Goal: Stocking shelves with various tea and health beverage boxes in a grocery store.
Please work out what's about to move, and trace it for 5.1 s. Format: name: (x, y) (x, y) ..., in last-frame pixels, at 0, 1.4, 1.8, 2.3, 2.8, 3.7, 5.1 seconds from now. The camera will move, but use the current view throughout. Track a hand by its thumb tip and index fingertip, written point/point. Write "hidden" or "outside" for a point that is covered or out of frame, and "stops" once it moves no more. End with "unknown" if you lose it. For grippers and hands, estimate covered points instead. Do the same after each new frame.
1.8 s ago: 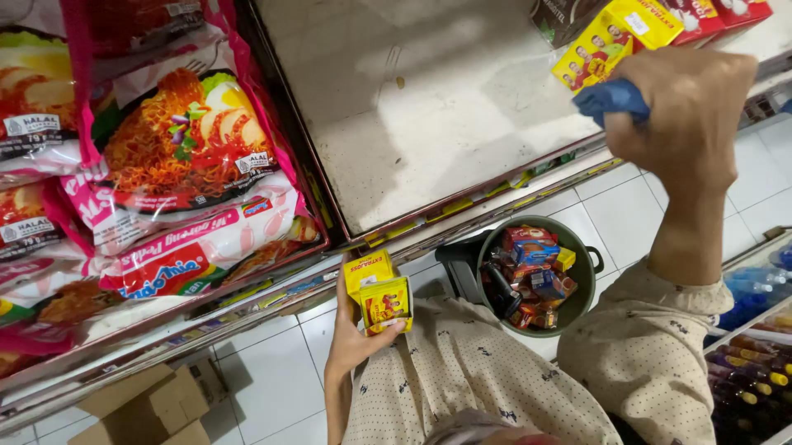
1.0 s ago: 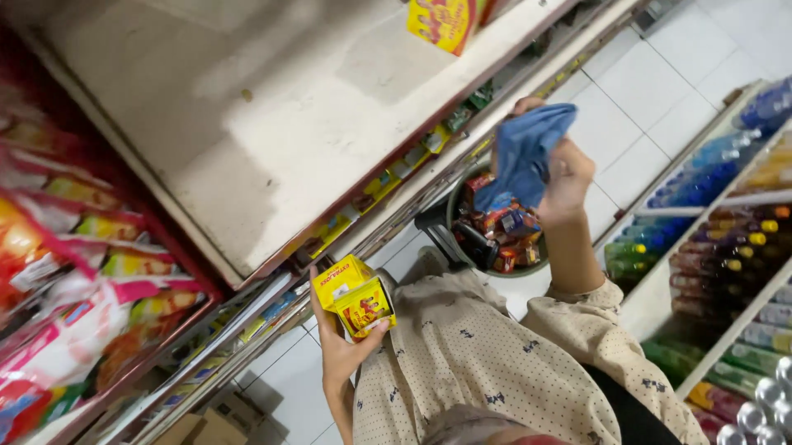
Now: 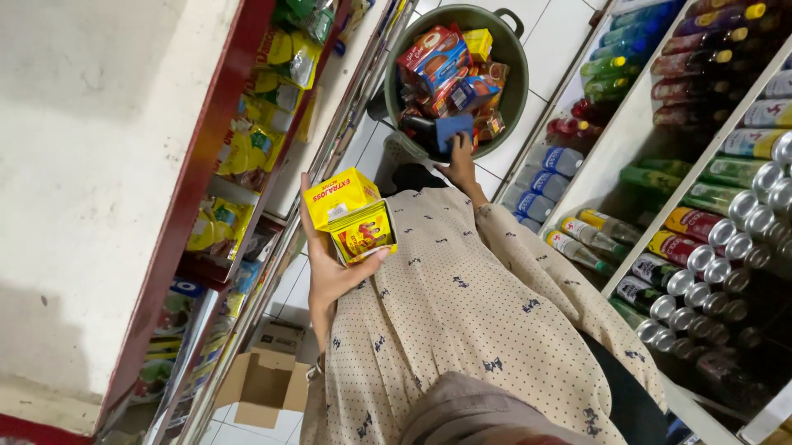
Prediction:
blue cloth: (453, 131) hidden hidden hidden (419, 121) stops
closed yellow Extra Joss box: (340, 199) outside outside outside outside outside outside
open yellow Extra Joss sachet box: (364, 235) outside outside outside outside outside outside
left hand: (388, 251)/(303, 176) outside outside outside outside outside unknown
right hand: (434, 165)/(448, 139) outside outside outside outside outside unknown

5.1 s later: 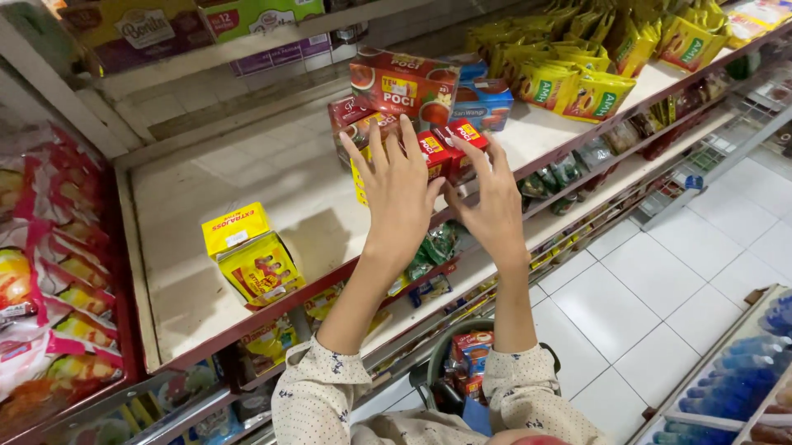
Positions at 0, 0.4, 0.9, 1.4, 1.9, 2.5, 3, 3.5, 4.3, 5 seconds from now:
red Teh Poci vanilla box: (433, 153) (444, 151) (187, 444) outside (69, 378) (70, 375) (35, 351) stops
red Teh Poci vanilla box: (465, 143) (500, 145) (492, 226) (204, 334) (160, 375) (65, 442) outside outside hidden hidden
left hand: (441, 182)/(400, 117) (449, 175)/(425, 122) outside/(103, 411) outside (79, 386)/outside (103, 404)/outside outside outside outside (70, 317)/(43, 311)
right hand: (445, 187)/(458, 137) (483, 165)/(520, 143) (491, 270)/(539, 220) (225, 375)/(261, 299) (183, 414)/(216, 360) (124, 444)/(119, 398) outside/(50, 440) (54, 444)/(1, 403) outside outside/(96, 391)

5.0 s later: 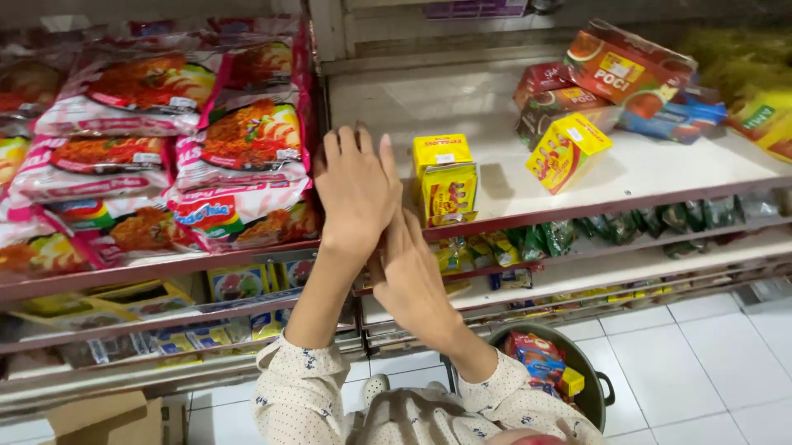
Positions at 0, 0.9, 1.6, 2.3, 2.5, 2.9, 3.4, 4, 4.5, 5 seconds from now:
closed yellow Extra Joss box: (442, 155) (442, 155) (477, 135) (488, 137) (488, 137) (488, 137) (488, 137) (481, 130) (537, 81) (440, 215)
closed yellow Extra Joss box: (567, 152) (561, 149) (493, 175) (425, 196) (413, 199) (408, 199) (413, 202) (413, 202) (409, 201) (409, 175)
left hand: (386, 140)/(361, 128) (455, 219)/(394, 159) (476, 218)/(470, 191) (363, 239)/(338, 210) (366, 234)/(349, 203) (377, 228)/(357, 198) (405, 232)/(399, 199) (402, 222)/(393, 190) (397, 220)/(391, 185) (397, 196)/(390, 163)
right hand: (377, 260)/(391, 202) (555, 169)/(585, 142) (500, 201)/(576, 141) (441, 214)/(454, 170) (427, 215)/(435, 171) (424, 224)/(429, 169) (523, 136)/(505, 116) (509, 121)/(494, 101) (553, 99)/(570, 52) (469, 225)/(463, 185)

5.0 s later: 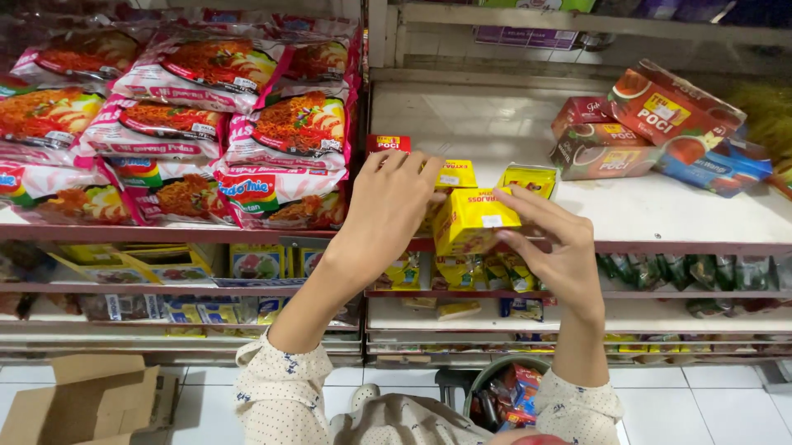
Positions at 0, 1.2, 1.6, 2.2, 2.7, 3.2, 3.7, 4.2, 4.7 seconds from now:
closed yellow Extra Joss box: (475, 220) (455, 200) (450, 196) (461, 266) stops
open yellow Extra Joss sachet box: (528, 187) (528, 187) (528, 187) (518, 199) (501, 210) (503, 214) (519, 272) stops
closed yellow Extra Joss box: (453, 177) (445, 153) (447, 155) (439, 179) stops
left hand: (438, 195)/(437, 163) (441, 232)/(402, 151) (444, 230)/(402, 149) (484, 219)/(454, 130) (487, 222)/(463, 142) (546, 242)/(512, 168) (495, 404)/(497, 390) (497, 411)/(494, 408) outside
right hand: (502, 235)/(502, 195) (467, 236)/(462, 110) (452, 238)/(445, 139) (519, 228)/(518, 180) (496, 245)/(499, 198) (513, 254)/(560, 185) (569, 364)/(615, 334) outside outside

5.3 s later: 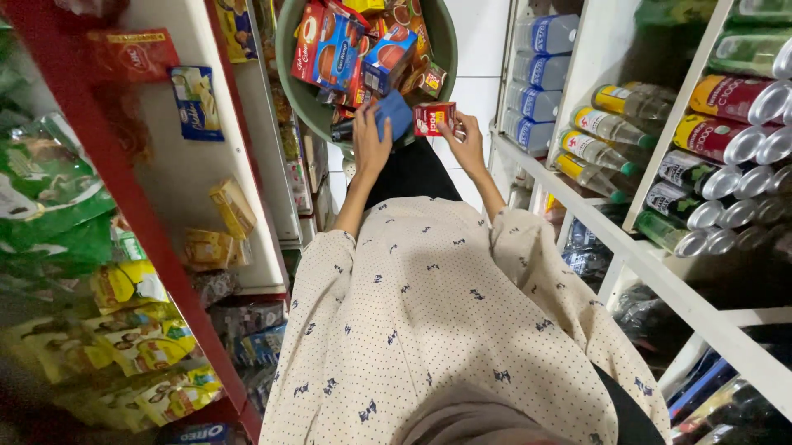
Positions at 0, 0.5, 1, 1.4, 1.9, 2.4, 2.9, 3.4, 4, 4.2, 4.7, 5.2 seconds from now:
blue cloth: (392, 115) (397, 120) (434, 101) (405, 251) outside outside outside outside outside outside outside outside
red Teh Poci vanilla box: (434, 120) (384, 170) (357, 169) (285, 295) (162, 435) outside outside outside outside outside outside (209, 434)
left hand: (387, 122)/(377, 109) (377, 146)/(394, 155) (314, 151)/(365, 134) (242, 304)/(254, 242) outside/(122, 408) outside outside outside/(124, 432) outside/(49, 434) outside outside/(155, 415) outside/(176, 395)
right hand: (442, 124)/(454, 109) (407, 135)/(408, 122) (433, 102)/(432, 95) (401, 259)/(406, 217) outside outside outside outside outside/(104, 443) outside outside outside

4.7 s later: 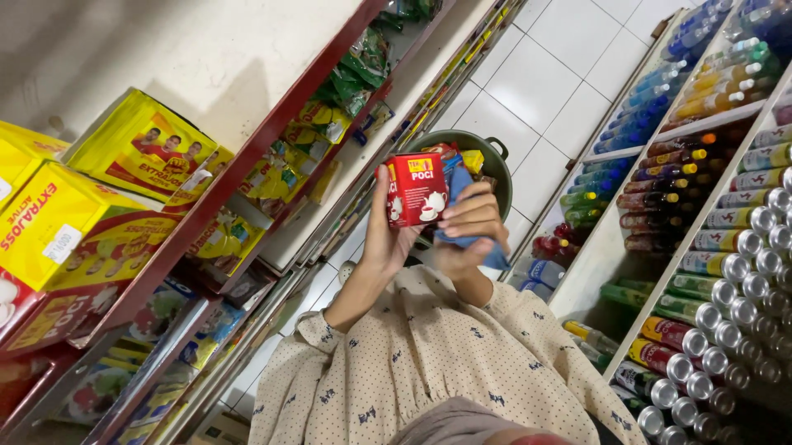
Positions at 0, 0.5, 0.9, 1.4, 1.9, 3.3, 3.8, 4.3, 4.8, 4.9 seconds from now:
blue cloth: (465, 210) (447, 225) (479, 242) (445, 240) (437, 237) (454, 242) (489, 196) (429, 232) (490, 212) (501, 198)
red Teh Poci vanilla box: (415, 189) (419, 200) (424, 211) (417, 248) (416, 256) (395, 204) (393, 215) (405, 210) (423, 226) (423, 212)
left hand: (381, 171)/(419, 165) (393, 186)/(416, 173) (424, 228)/(417, 160) (428, 256)/(428, 190) (417, 254)/(424, 196) (356, 185)/(402, 174) (361, 203)/(372, 163) (381, 197)/(414, 190) (421, 219)/(415, 191) (409, 205)/(423, 177)
right hand: (487, 248)/(454, 233) (409, 239)/(432, 209) (502, 277)/(468, 259) (432, 276)/(427, 227) (442, 289)/(422, 224) (407, 277)/(415, 258) (513, 199)/(497, 159) (392, 233)/(409, 210) (461, 201)/(470, 217) (495, 197)/(487, 199)

